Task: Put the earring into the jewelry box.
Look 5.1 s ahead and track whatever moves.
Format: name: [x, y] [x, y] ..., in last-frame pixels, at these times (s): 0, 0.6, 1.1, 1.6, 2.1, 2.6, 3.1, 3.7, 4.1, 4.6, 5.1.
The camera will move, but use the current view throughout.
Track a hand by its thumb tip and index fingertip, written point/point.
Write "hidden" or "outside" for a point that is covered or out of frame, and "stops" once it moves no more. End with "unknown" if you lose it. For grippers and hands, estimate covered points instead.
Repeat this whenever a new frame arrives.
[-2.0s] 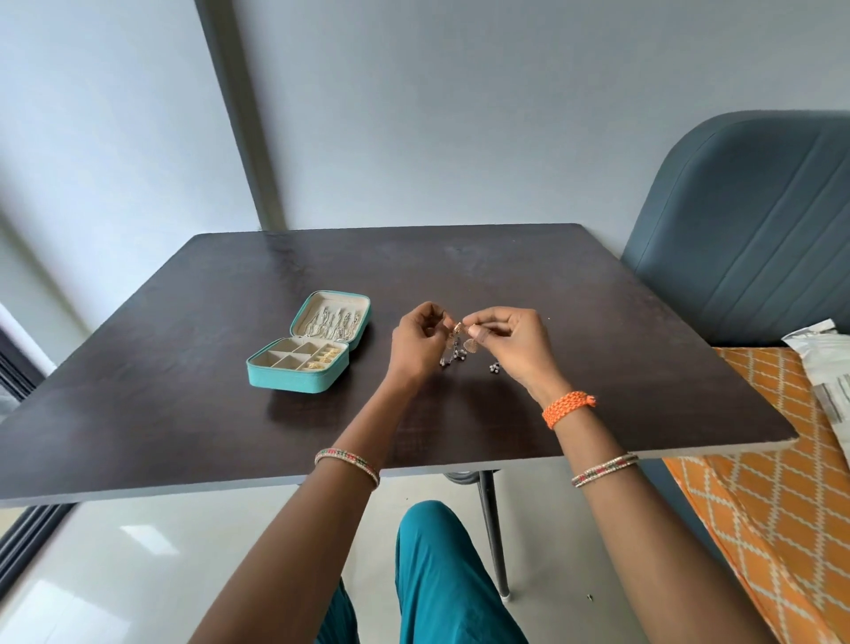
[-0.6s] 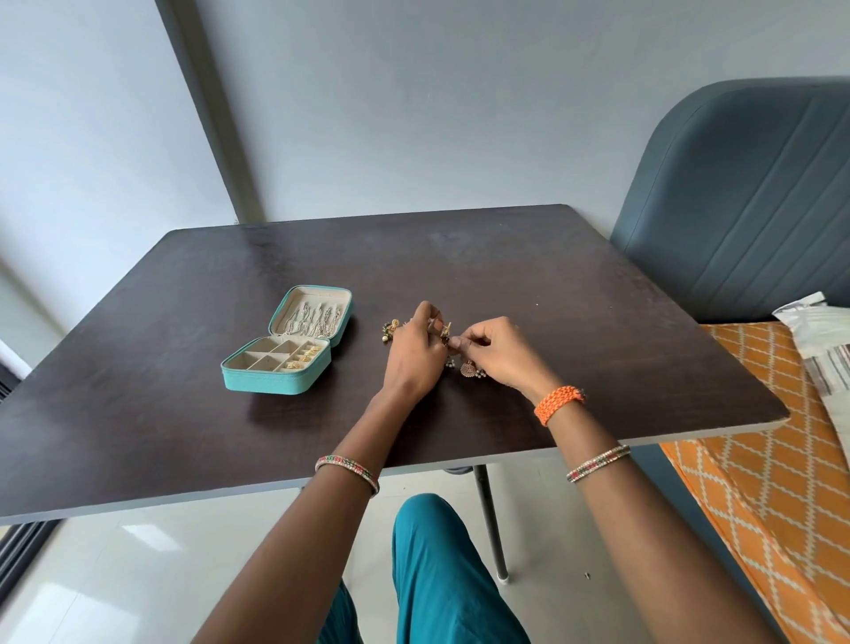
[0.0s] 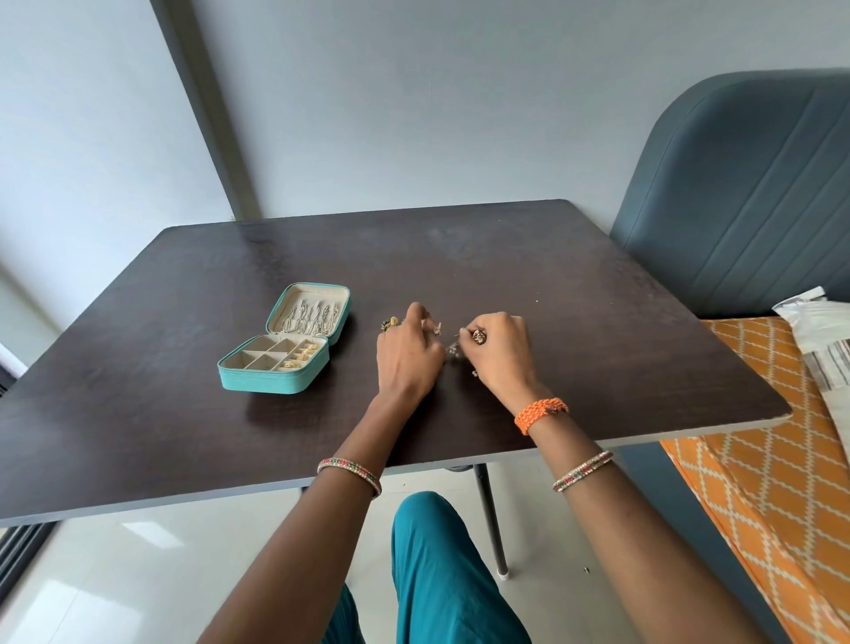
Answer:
rose-gold bell earring: [453, 351] [415, 371] [376, 393] [373, 400] [375, 389] stops
rose-gold bell earring: [478, 336] [419, 341] [380, 391] [387, 398] [395, 397] stops
silver dangling earring: hidden [466, 355] [466, 355] [466, 355] [468, 346] [469, 340] [468, 336] [458, 327] [435, 320] [420, 314] [425, 323]
silver dangling earring: hidden [485, 351] [485, 351] [485, 351] [482, 355] [479, 358] [487, 355] [477, 341] [447, 319] [438, 309] [453, 312]
triangular earring: hidden hidden [493, 335] [493, 335] hidden hidden hidden [491, 358] stops
left hand: [422, 334]/[429, 326] [412, 331]/[420, 324] [372, 359]/[385, 371] [377, 383]/[373, 379] [374, 345]/[378, 345] [466, 327]/[460, 316] [467, 316]/[468, 318] [454, 302]/[456, 301] [434, 291]/[423, 275] [429, 284]/[418, 265] [434, 280]/[435, 289]
right hand: [462, 330]/[467, 346] [458, 306]/[451, 303] [378, 371]/[379, 373] [379, 372]/[384, 371] [440, 341]/[437, 347] [480, 346]/[483, 344] [491, 343]/[489, 341] [478, 312]/[480, 311] [453, 287]/[455, 289] [437, 271]/[441, 273] [439, 271]/[441, 269]

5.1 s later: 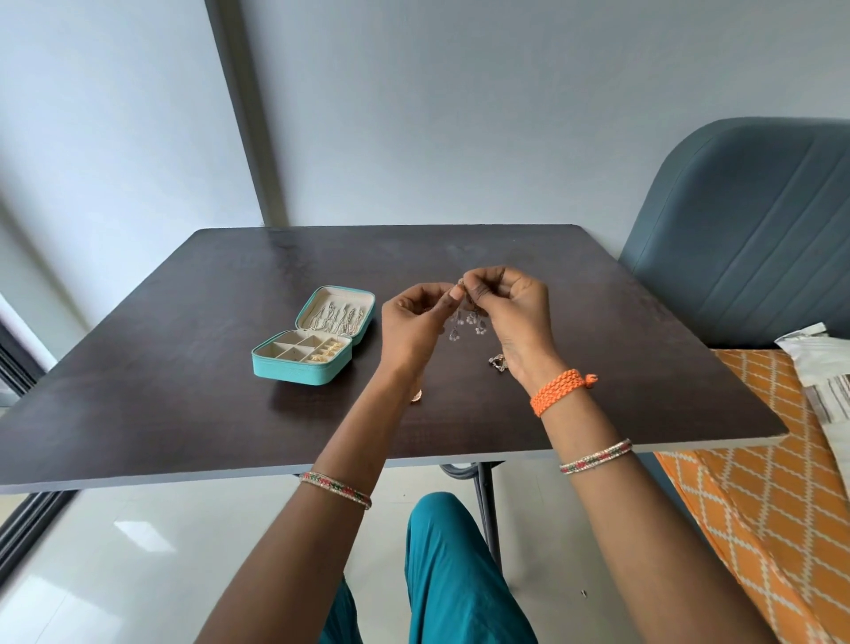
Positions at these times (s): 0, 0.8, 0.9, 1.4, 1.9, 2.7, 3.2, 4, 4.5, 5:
silver dangling earring: [456, 323] [447, 336] [445, 340] [456, 354] [466, 350] [463, 330] stops
silver dangling earring: [477, 317] [454, 328] [451, 332] [470, 348] [476, 343] [476, 333] stops
triangular earring: [497, 363] [497, 363] [497, 363] [497, 363] [497, 363] [497, 363] [499, 360] [498, 355] [490, 340] [485, 346]
triangular earring: [502, 364] [502, 364] [502, 364] [502, 364] [502, 364] [502, 364] [516, 363] [529, 354] [498, 340] [493, 349]
left hand: [461, 288]/[462, 296] [444, 305]/[447, 307] [443, 306]/[448, 305] [454, 329]/[457, 318] [468, 324]/[470, 316] [483, 333]/[487, 333] [494, 372]/[488, 358] [489, 353]/[498, 353] [487, 346]/[484, 346] [478, 344]/[484, 351]
right hand: [465, 280]/[467, 278] [452, 311]/[449, 294] [452, 311]/[449, 298] [475, 320]/[465, 314] [472, 324]/[475, 320] [503, 327]/[495, 326] [526, 359]/[521, 358] [527, 341]/[523, 345] [499, 341]/[502, 335] [490, 346]/[481, 340]

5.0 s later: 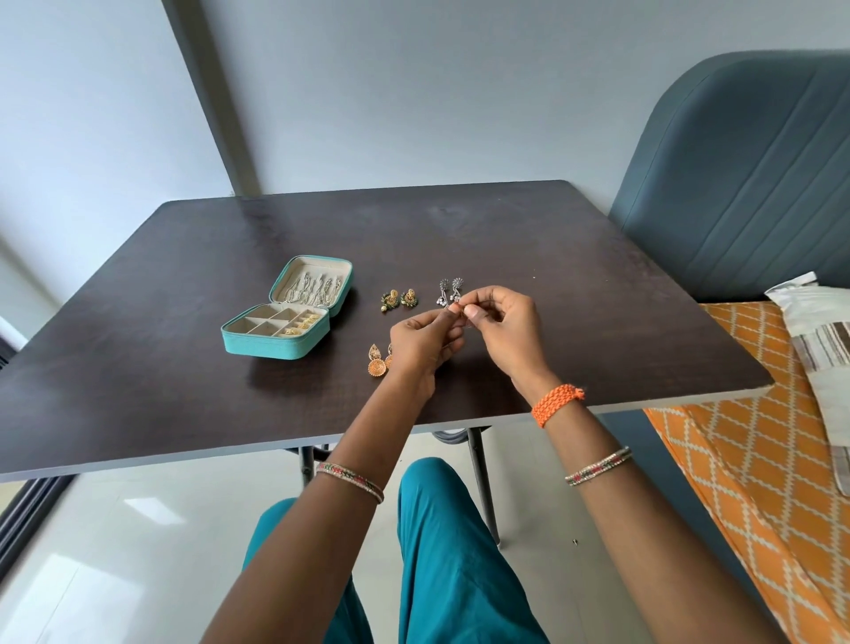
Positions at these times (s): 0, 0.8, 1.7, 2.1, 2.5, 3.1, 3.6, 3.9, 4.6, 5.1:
rose-gold bell earring: [376, 363] [376, 363] [376, 363] [376, 363] [376, 363] [378, 360] [380, 358] [381, 357] [366, 334] [352, 256]
rose-gold bell earring: [389, 356] [389, 356] [389, 356] [389, 356] [389, 356] [389, 356] [388, 359] [393, 364] [373, 341] [359, 252]
triangular earring: [465, 311] [455, 324] [460, 352] [462, 364] stops
triangular earring: [473, 313] [464, 329] [470, 340] [484, 360] stops
left hand: [458, 309]/[464, 315] [452, 319]/[459, 323] [467, 329]/[467, 337] [463, 348]/[455, 354] [467, 341]/[454, 356] [377, 312]/[386, 325] [376, 345]/[374, 350] [372, 349]/[371, 353] [357, 316]/[362, 316] [334, 235]/[343, 231]
right hand: [471, 310]/[461, 304] [471, 319]/[462, 314] [464, 327]/[462, 317] [473, 351]/[475, 344] [493, 333]/[487, 333] [445, 316]/[430, 313] [396, 343]/[397, 347] [385, 344]/[388, 351] [373, 319]/[376, 319] [365, 237]/[350, 223]

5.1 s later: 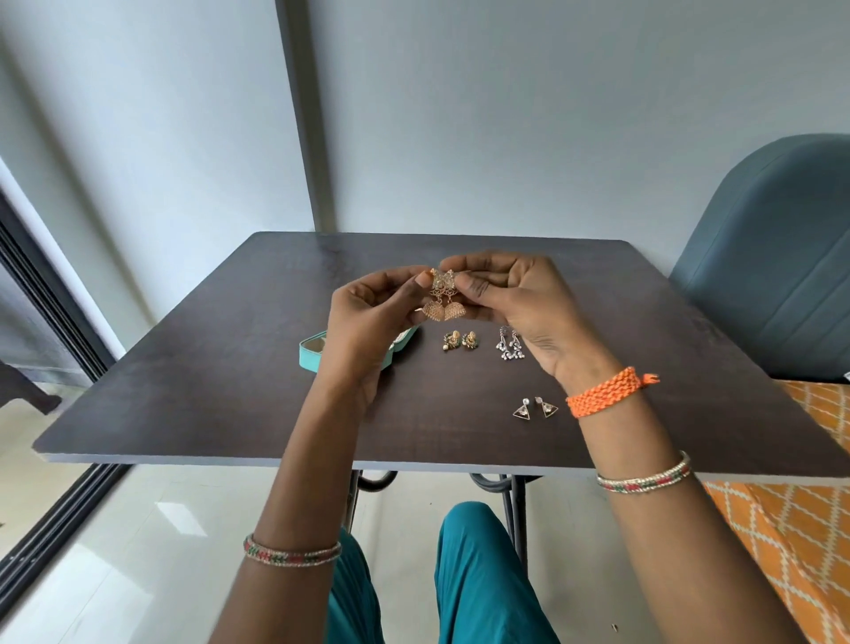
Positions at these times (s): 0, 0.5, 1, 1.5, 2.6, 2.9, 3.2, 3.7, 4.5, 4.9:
teal jewelry box: [316, 351] [316, 351] [316, 351] [316, 351] [316, 351] [348, 344] [347, 347] [345, 350] [357, 345] [358, 348]
rose-gold bell earring: [434, 297] [422, 305] [432, 313] [431, 319] [318, 313] [331, 343] [313, 363] [318, 369] [324, 372] [325, 380]
rose-gold bell earring: [452, 296] [447, 297] [452, 308] [448, 315] [388, 334] [365, 354] [365, 367] [364, 369] [367, 367] [336, 361]
left hand: [429, 279]/[438, 277] [413, 285]/[421, 282] [425, 291]/[430, 290] [423, 305]/[428, 296] [310, 306]/[317, 298] [327, 334]/[331, 330] [312, 350]/[316, 344] [315, 360]/[318, 356] [313, 361]/[319, 360] [317, 371]/[320, 373]
right hand: [455, 283]/[444, 270] [451, 283]/[443, 257] [449, 298]/[437, 273] [447, 312]/[437, 284] [390, 328]/[383, 313] [369, 347]/[355, 333] [371, 356]/[359, 348] [371, 359]/[359, 350] [372, 359]/[362, 349] [343, 362]/[336, 352]

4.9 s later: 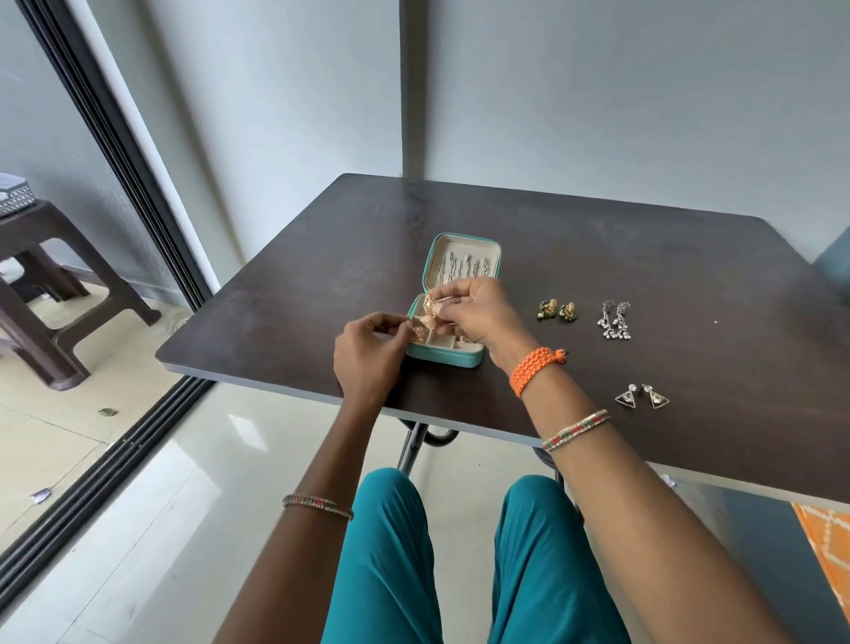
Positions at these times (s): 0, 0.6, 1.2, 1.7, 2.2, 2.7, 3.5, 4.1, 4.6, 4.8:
rose-gold bell earring: [430, 313] [425, 333] [430, 334] stops
triangular earring: [627, 397] [627, 397] [627, 397] [627, 397] [627, 397] [627, 397] [627, 397] [628, 391] [611, 367] [602, 356]
triangular earring: [656, 397] [656, 397] [656, 397] [656, 397] [656, 397] [656, 397] [656, 397] [641, 391] [656, 385] [640, 368]
left hand: [410, 321]/[412, 324] [414, 327]/[414, 332] [418, 328]/[412, 332] [410, 337]/[414, 333] [404, 334]/[413, 332] [404, 334]/[411, 331] [572, 334]/[578, 340] [633, 379]/[618, 377] [628, 372]/[615, 377] [626, 340]/[623, 350]
right hand: [437, 316]/[429, 304] [433, 331]/[430, 326] [432, 325]/[428, 321] [428, 327]/[423, 328] [426, 316]/[433, 323] [437, 326]/[428, 326] [633, 328]/[618, 323] [641, 386]/[639, 376] [657, 373]/[655, 369] [652, 343]/[657, 336]

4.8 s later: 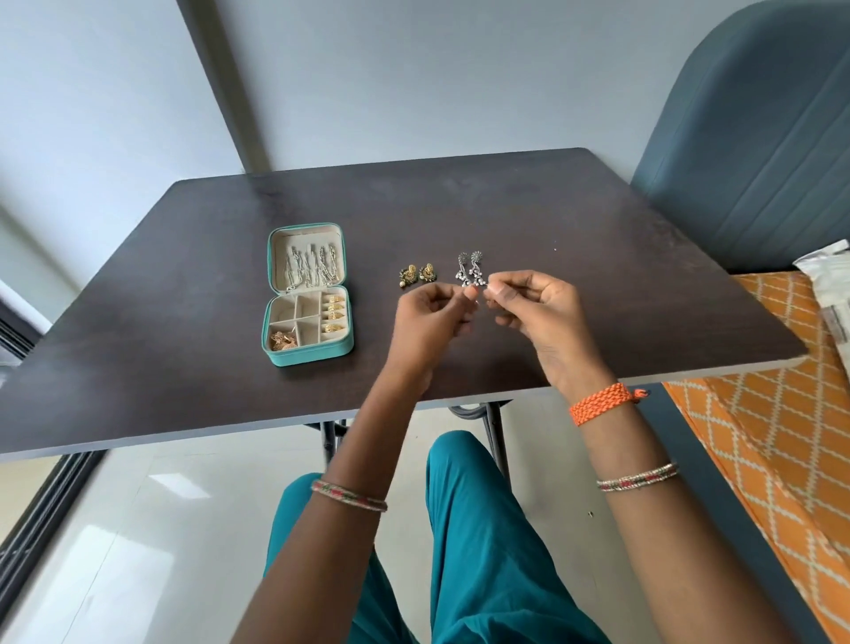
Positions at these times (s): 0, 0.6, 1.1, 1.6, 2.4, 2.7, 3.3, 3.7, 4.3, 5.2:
triangular earring: [446, 310] [386, 278] [385, 287] [386, 296] [389, 309] [377, 293] [363, 260] [363, 259] [366, 253] [266, 297]
triangular earring: [487, 311] [396, 265] [393, 281] [392, 295] [390, 298] [386, 291] [378, 254] [380, 253] [385, 248] [320, 284]
left hand: [467, 289]/[466, 299] [381, 267]/[388, 267] [380, 273]/[387, 268] [379, 290]/[390, 274] [384, 302]/[386, 290] [375, 283]/[370, 278] [362, 259]/[368, 246] [371, 249]/[363, 231] [387, 260]/[377, 219] [268, 298]/[259, 291]
right hand: [488, 285]/[489, 278] [409, 272]/[389, 245] [396, 269]/[387, 253] [389, 279]/[383, 261] [384, 293]/[374, 268] [386, 277]/[387, 269] [397, 258]/[379, 245] [379, 250]/[368, 237] [380, 247]/[376, 235] [320, 293]/[311, 284]

